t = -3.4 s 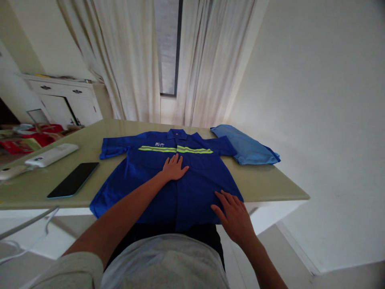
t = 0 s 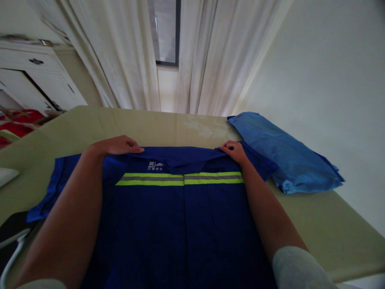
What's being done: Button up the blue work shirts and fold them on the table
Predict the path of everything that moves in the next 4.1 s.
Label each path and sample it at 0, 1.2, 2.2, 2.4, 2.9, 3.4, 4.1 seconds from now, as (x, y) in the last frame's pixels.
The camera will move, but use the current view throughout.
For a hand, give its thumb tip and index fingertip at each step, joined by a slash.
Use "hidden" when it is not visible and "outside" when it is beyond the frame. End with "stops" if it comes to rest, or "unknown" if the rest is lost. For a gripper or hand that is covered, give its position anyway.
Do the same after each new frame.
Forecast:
dark blue work shirt with reflective stripe: (180, 209) (181, 210) (175, 215) (175, 218) (181, 219) (181, 222) (183, 216)
left hand: (143, 151)/(137, 154) (177, 152)/(178, 143) (85, 156)/(66, 161) (91, 139)/(77, 144) (124, 175)/(132, 158) (103, 200)/(117, 181) (111, 200)/(115, 185)
right hand: (220, 147)/(228, 153) (181, 160)/(182, 147) (172, 165)/(175, 149) (173, 165)/(176, 149) (173, 165)/(176, 149) (156, 173)/(167, 171) (160, 154)/(161, 150)

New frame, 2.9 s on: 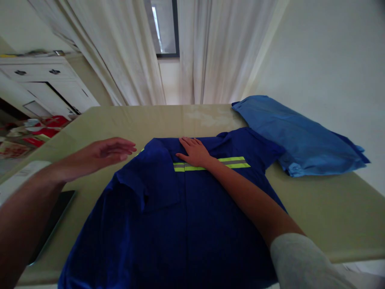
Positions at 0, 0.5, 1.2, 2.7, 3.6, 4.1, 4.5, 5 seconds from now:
dark blue work shirt with reflective stripe: (183, 201) (184, 204) (186, 199) (187, 198) (184, 184) (187, 185) (189, 186) (191, 186)
left hand: (127, 161)/(136, 148) (115, 184)/(127, 169) (122, 184)/(124, 172) (161, 157)/(158, 146) (214, 136)/(207, 135) (211, 133)/(216, 128) (210, 134)/(216, 128) (219, 140)/(220, 132)
right hand: (176, 154)/(178, 140) (158, 161)/(170, 159) (163, 145)/(164, 141) (164, 145)/(167, 148) (244, 139)/(249, 137) (271, 135)/(264, 135) (269, 136)/(267, 140) (244, 147)/(234, 136)

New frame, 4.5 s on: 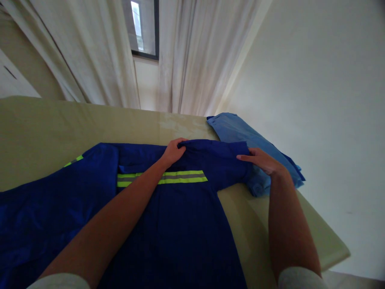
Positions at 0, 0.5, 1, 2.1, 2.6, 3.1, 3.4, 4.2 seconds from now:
dark blue work shirt with reflective stripe: (153, 213) (153, 218) (145, 217) (146, 221) (143, 225) (128, 236) (148, 239) (147, 239)
left hand: (183, 148)/(190, 142) (192, 155)/(194, 146) (188, 147)/(184, 149) (185, 147)/(181, 151) (184, 147)/(180, 150) (170, 176)/(177, 163) (111, 228)/(116, 192) (34, 231)/(52, 209)
right hand: (238, 156)/(237, 158) (215, 173)/(205, 160) (190, 192)/(194, 178) (217, 189)/(210, 179) (216, 194)/(210, 191) (219, 191)/(214, 192) (224, 188)/(218, 181) (238, 207)/(229, 196)

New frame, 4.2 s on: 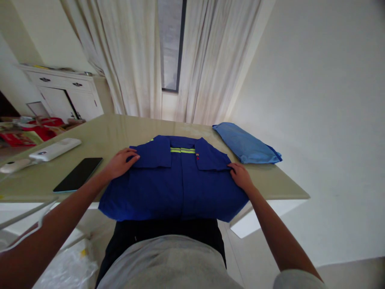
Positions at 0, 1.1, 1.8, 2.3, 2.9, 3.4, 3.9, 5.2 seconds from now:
dark blue work shirt with reflective stripe: (179, 178) (178, 178) (181, 144) (178, 154) (177, 181) (182, 172) (182, 172) (181, 179)
right hand: (232, 170)/(227, 166) (234, 211)/(236, 206) (242, 134)/(229, 137) (228, 163)/(230, 160) (224, 165)/(227, 163) (228, 159)/(228, 155) (226, 158)/(224, 155) (201, 163)/(201, 153)

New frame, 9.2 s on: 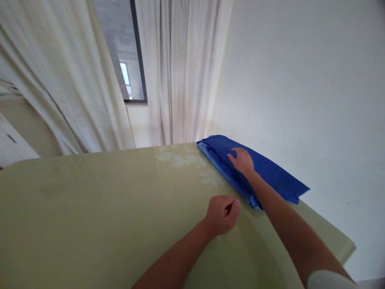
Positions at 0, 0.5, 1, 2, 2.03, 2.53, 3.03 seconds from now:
dark blue work shirt with reflective stripe: (259, 170) (244, 170) (230, 175) (110, 182) (110, 182) (97, 187) (97, 194)
folded light blue shirt stack: (232, 178) (232, 178) (210, 187) (142, 194) (138, 198) (138, 199) (129, 222)
left hand: (241, 206)/(231, 216) (243, 225)/(233, 228) (246, 222)/(237, 224) (117, 187)/(116, 184) (119, 184)/(115, 183) (146, 181)/(142, 167) (146, 196)/(148, 190)
right hand: (230, 156)/(232, 151) (256, 167)/(258, 172) (244, 179)/(245, 177) (154, 225)/(144, 214) (156, 224)/(148, 214) (165, 212)/(162, 213) (173, 188)/(171, 178)

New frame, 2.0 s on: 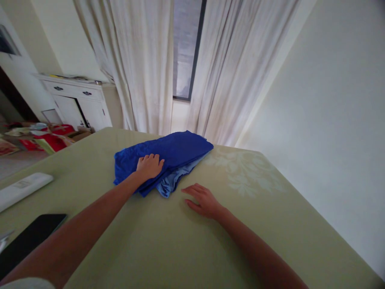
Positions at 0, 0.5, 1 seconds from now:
folded light blue shirt stack: (174, 177) (175, 178) (169, 191)
left hand: (163, 161)/(159, 160) (180, 166)/(180, 154) (180, 178)/(182, 174)
right hand: (186, 202)/(180, 192) (193, 196)/(190, 196) (205, 179)/(204, 170)

